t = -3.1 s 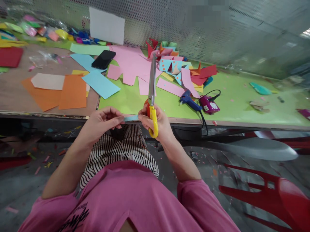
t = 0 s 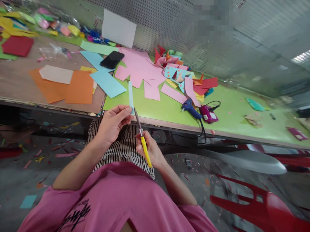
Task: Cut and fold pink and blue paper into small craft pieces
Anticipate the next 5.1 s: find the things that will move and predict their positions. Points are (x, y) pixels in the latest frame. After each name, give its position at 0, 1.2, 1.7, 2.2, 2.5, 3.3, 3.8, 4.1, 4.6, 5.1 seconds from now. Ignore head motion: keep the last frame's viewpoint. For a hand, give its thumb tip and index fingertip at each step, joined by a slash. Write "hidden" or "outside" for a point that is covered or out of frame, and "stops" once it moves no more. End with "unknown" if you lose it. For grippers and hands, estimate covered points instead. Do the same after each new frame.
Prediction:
left hand: (134, 107)/(129, 109) (136, 104)/(131, 107) (136, 106)/(130, 106) (138, 107)/(132, 108) (138, 108)/(132, 107) (137, 107)/(134, 103) (133, 103)/(129, 108) (133, 103)/(129, 109) (133, 103)/(128, 108) (136, 105)/(131, 111)
right hand: (132, 144)/(137, 139) (135, 137)/(139, 138) (134, 137)/(138, 137) stops

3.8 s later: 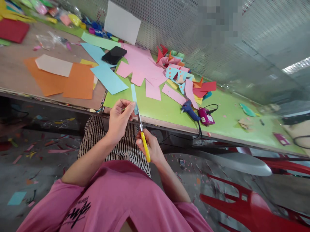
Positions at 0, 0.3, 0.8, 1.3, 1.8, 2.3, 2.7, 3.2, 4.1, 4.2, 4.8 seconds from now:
narrow light blue paper strip: (134, 99) (134, 99) (134, 100) (136, 101) (137, 103) (137, 104) (137, 104) (136, 107) (139, 110) stops
left hand: (136, 101)/(131, 106) (136, 102)/(131, 107) (136, 101)/(130, 106) (138, 103)/(133, 109) (138, 106)/(133, 110) (138, 107)/(133, 111) (138, 106)/(133, 111) (138, 108)/(132, 112) (140, 113)/(136, 116) stops

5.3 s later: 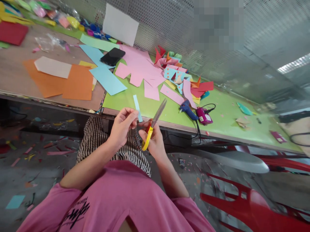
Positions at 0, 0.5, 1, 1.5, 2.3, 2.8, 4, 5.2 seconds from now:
scissors with yellow and red handles: (152, 125) (157, 117) (155, 114) (149, 126) (142, 131) stops
narrow light blue paper strip: (138, 108) (134, 116) (135, 118) (123, 108) (122, 101) (130, 100) stops
left hand: (139, 111)/(134, 114) (132, 109)/(131, 108) (141, 126)/(140, 122) (131, 112)/(126, 114) (128, 105)/(123, 108) (133, 110)/(127, 104) (136, 112)/(128, 105) (136, 112)/(128, 104)
right hand: (138, 130)/(145, 127) (140, 125)/(149, 122) (141, 125)/(144, 124) (143, 137)/(140, 133) (136, 141)/(136, 139) (133, 140)/(138, 138) (136, 139)/(138, 140) (137, 138)/(140, 140)

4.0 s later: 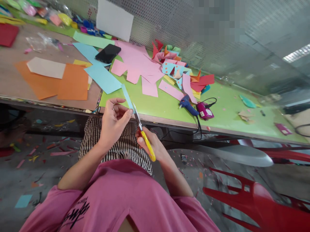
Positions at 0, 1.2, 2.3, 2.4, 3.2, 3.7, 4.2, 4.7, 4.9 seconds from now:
scissors with yellow and red handles: (140, 128) (140, 127) (141, 128) (141, 128) (141, 128) (156, 109) (163, 105) (174, 104) (174, 104)
narrow light blue paper strip: (127, 99) (127, 99) (127, 100) (127, 100) (128, 101) (124, 102) (131, 101) (145, 105) (144, 114)
left hand: (132, 110)/(124, 103) (132, 110)/(124, 103) (132, 111)/(126, 103) (131, 111)/(126, 104) (132, 111)/(126, 103) (130, 109)/(127, 109) (131, 106)/(130, 106) (138, 106)/(136, 101) (142, 105)/(141, 112)
right hand: (134, 137)/(137, 138) (134, 136)/(139, 138) (136, 137)/(143, 141) (136, 137)/(143, 141) (135, 138)/(144, 141) (156, 115)/(160, 108) (166, 107)/(162, 102) (152, 101)/(147, 101) (148, 114)/(139, 116)

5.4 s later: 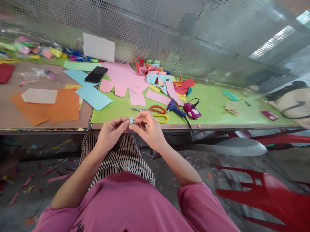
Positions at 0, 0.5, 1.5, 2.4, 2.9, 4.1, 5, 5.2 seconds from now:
narrow light blue paper strip: (132, 121) (131, 121) (139, 116) (133, 123) (125, 120) (124, 120) (124, 122) (123, 124)
left hand: (133, 120)/(132, 124) (133, 122)/(131, 123) (130, 121)/(128, 124) (129, 126)/(127, 129) (128, 120)/(124, 124) (128, 119)/(123, 124) (126, 123)/(124, 126) (126, 125)/(124, 127)
right hand: (128, 123)/(135, 119) (129, 126)/(135, 121) (141, 110)/(143, 115) (135, 119)/(137, 121) (128, 125)/(130, 128) (127, 127)/(122, 129) (126, 122)/(126, 123) (124, 124)/(125, 125)

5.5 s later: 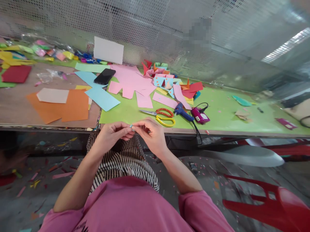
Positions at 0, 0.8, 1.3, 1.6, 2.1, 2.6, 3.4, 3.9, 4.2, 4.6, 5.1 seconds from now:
narrow light blue paper strip: (131, 126) (132, 127) (133, 127) (133, 127) (135, 124) (134, 127) (137, 128) (139, 135) (137, 131) (138, 134) (139, 133)
left hand: (135, 128)/(132, 131) (134, 128)/(132, 129) (136, 128)/(134, 129) (135, 128)/(133, 131) (134, 124)/(135, 126) (134, 127)/(133, 130) (138, 126)/(135, 131) (141, 132)/(137, 138) (138, 131)/(136, 133) (141, 135)/(137, 137) (140, 135)/(140, 136)
right hand: (132, 126)/(132, 126) (133, 127)/(132, 127) (136, 127)/(134, 128) (135, 128)/(133, 129) (134, 126)/(135, 128) (134, 129)/(136, 133) (144, 126)/(146, 128) (141, 134)/(139, 135) (142, 134)/(138, 135) (140, 138)/(139, 138) (141, 134)/(142, 135)

